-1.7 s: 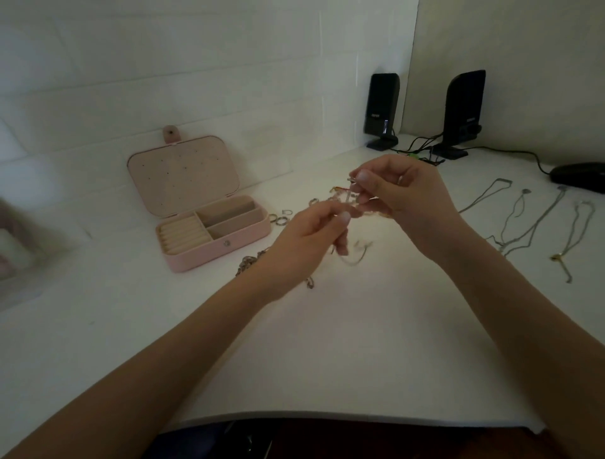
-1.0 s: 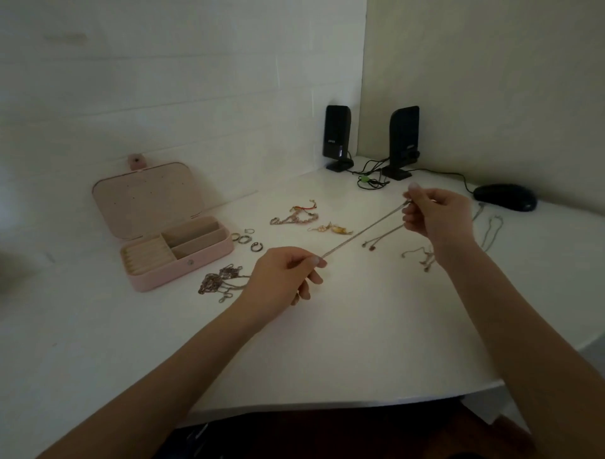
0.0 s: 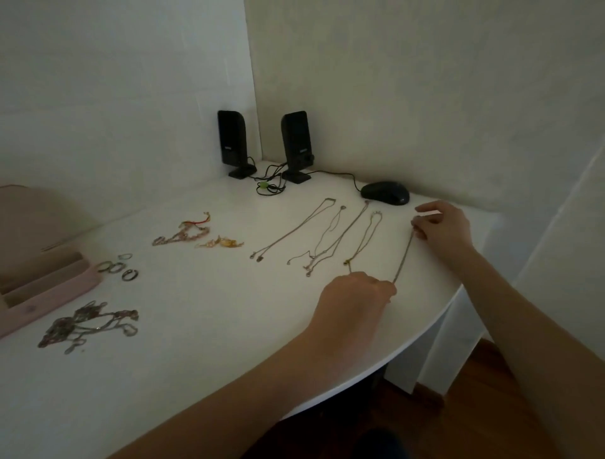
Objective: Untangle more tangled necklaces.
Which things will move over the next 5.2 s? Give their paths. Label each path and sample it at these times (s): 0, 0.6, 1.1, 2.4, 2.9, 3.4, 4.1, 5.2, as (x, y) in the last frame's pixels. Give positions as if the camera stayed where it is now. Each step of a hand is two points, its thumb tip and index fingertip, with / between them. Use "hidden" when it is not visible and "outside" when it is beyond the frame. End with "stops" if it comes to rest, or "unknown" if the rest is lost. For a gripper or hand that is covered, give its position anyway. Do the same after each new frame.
thick silver chain necklace: (405, 256) (399, 242) (376, 276) hidden hidden hidden hidden hidden
thin rose-gold necklace: hidden hidden hidden (87, 297) (85, 299) (91, 273) (103, 259) (78, 281)
left hand: (378, 340)/(389, 317) (371, 307)/(382, 295) (338, 292)/(340, 268) (75, 285)/(79, 275) (65, 276)/(80, 282) (76, 288)/(82, 288) (33, 272)/(50, 281) (69, 287)/(91, 264)
right hand: (416, 218)/(417, 213) (411, 202)/(406, 208) (364, 202)/(361, 192) (94, 285)/(81, 283) (79, 292)/(81, 291) (121, 227)/(110, 236) (127, 243)/(116, 249) (97, 268)/(77, 266)

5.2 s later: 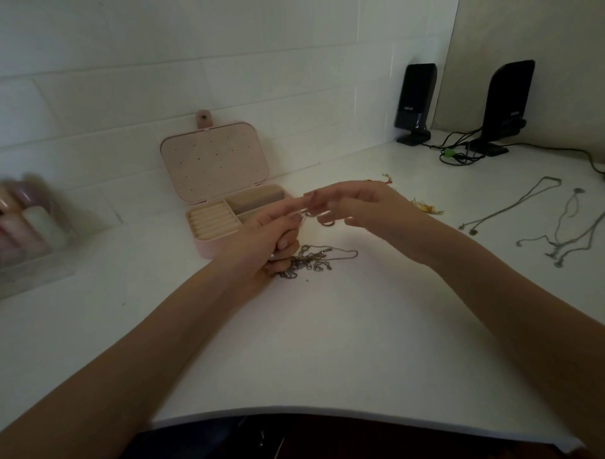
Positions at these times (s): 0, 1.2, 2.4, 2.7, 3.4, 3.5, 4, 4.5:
thin rose-gold necklace: (307, 214) (334, 209) (352, 179) (348, 173) (368, 224) (360, 235) (336, 245) (352, 225)
left hand: (298, 218)/(321, 199) (322, 215)/(338, 235) (276, 193)/(284, 198) (244, 182)/(234, 203) (257, 178)/(258, 205) (253, 177)/(254, 205) (246, 175)/(250, 202) (287, 201)/(287, 221)
right hand: (327, 204)/(307, 199) (335, 166)/(325, 163) (411, 162)/(398, 139) (425, 165)/(412, 147) (396, 181)/(368, 199) (379, 190)/(362, 208) (358, 240)/(367, 237) (346, 198)/(351, 203)

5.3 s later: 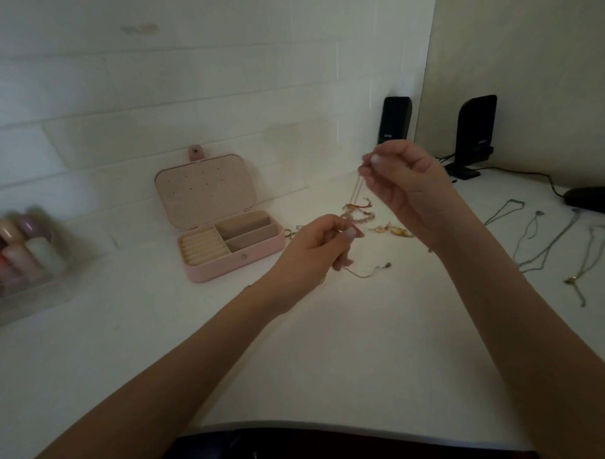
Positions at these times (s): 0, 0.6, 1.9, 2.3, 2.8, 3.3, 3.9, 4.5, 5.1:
thin rose-gold necklace: (355, 197) (382, 260) (324, 296) stops
double-strand silver necklace: (273, 286) (273, 286) (276, 286) (263, 276) (286, 261) (290, 256) stops
left hand: (349, 230)/(358, 236) (331, 291)/(340, 290) (248, 296)/(260, 279) (254, 259)/(259, 264) (286, 226)/(284, 240) (289, 241)/(278, 239) (286, 247)/(280, 228) (287, 255)/(286, 236) (297, 249)/(284, 237)
right hand: (372, 162)/(377, 152) (431, 218)/(427, 210) (354, 250)/(349, 243) (272, 281)/(276, 274) (283, 243)/(286, 234) (301, 235)/(293, 220) (306, 233)/(295, 232) (288, 236)/(290, 240) (288, 233)/(294, 239)

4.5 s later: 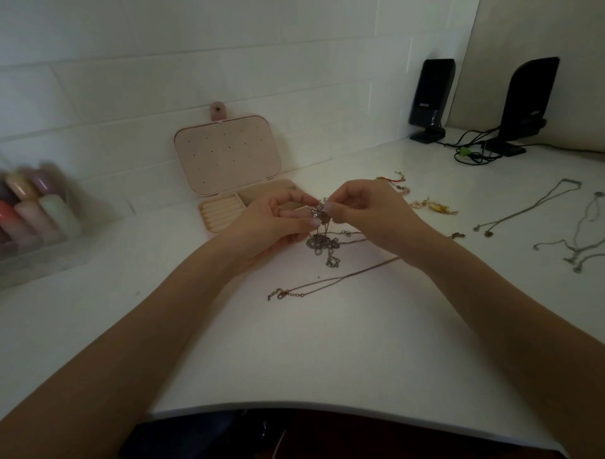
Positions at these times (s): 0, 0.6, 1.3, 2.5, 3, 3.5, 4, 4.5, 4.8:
double-strand silver necklace: (323, 227) (324, 228) (323, 229) (330, 221) (331, 221) (331, 223) (337, 186) (350, 154) (361, 179)
left hand: (319, 226)/(319, 206) (331, 220)/(315, 206) (309, 196)/(309, 201) (317, 200)/(318, 205) (323, 208)/(324, 213) (321, 207)/(322, 213) (310, 221)/(315, 218) (273, 183)/(283, 185) (240, 169)/(266, 183)
right hand: (321, 205)/(323, 210) (321, 202)/(326, 209) (321, 210)/(327, 216) (332, 196)/(330, 194) (328, 193)/(327, 195) (326, 196)/(327, 198) (357, 145)/(358, 153) (430, 108)/(425, 114) (441, 131)/(437, 134)

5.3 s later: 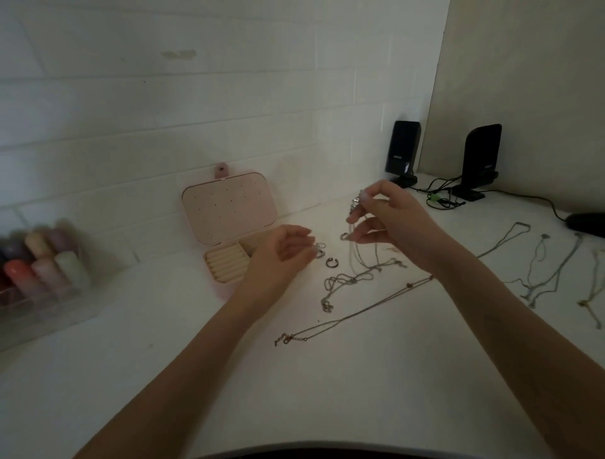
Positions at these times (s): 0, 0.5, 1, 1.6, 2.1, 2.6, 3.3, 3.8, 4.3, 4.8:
double-strand silver necklace: (357, 257) (334, 199) (361, 210) (353, 214) (349, 214) (370, 201) (386, 301) (427, 332) (420, 332) (389, 260)
silver chain necklace: hidden (327, 306) (296, 247) (243, 312) (267, 317) (241, 332) stops
left hand: (316, 246)/(311, 233) (312, 249)/(326, 262) (277, 262)/(284, 275) (226, 250)/(241, 265) (274, 270)/(265, 276) (363, 241)/(379, 254) (309, 335)/(317, 343) (283, 330)/(290, 361) (301, 326)/(304, 340) (375, 266)/(396, 280)
right hand: (359, 194)/(358, 200) (374, 130)/(374, 140) (385, 149)/(389, 158) (374, 162)/(379, 171) (363, 158)/(367, 165) (401, 120)/(402, 131) (463, 251)/(457, 251) (444, 280)/(443, 284) (438, 268)/(437, 277) (429, 193)/(429, 204)

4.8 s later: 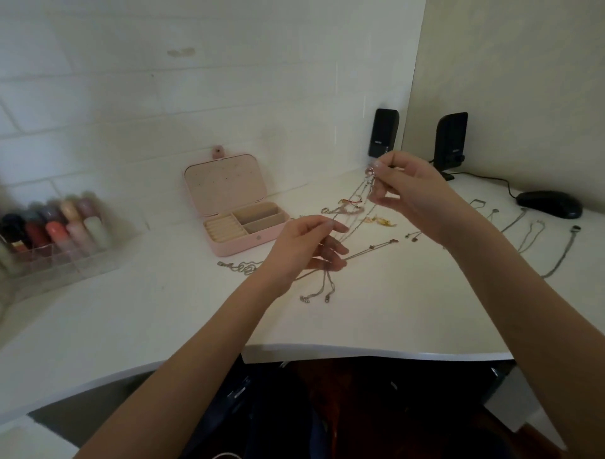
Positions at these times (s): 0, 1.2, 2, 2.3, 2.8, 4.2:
double-strand silver necklace: (342, 218) (342, 232) (357, 218) (349, 205) (343, 210) (346, 273)
left hand: (333, 223)/(348, 233) (276, 265)/(285, 276) (295, 252)/(292, 257) (331, 267)/(328, 258) (328, 253)/(338, 265) (295, 275)/(295, 280)
right hand: (371, 166)/(370, 174) (392, 194)/(388, 201) (392, 167)/(385, 175) (374, 139)/(367, 150) (389, 123)/(383, 137) (405, 242)/(415, 243)

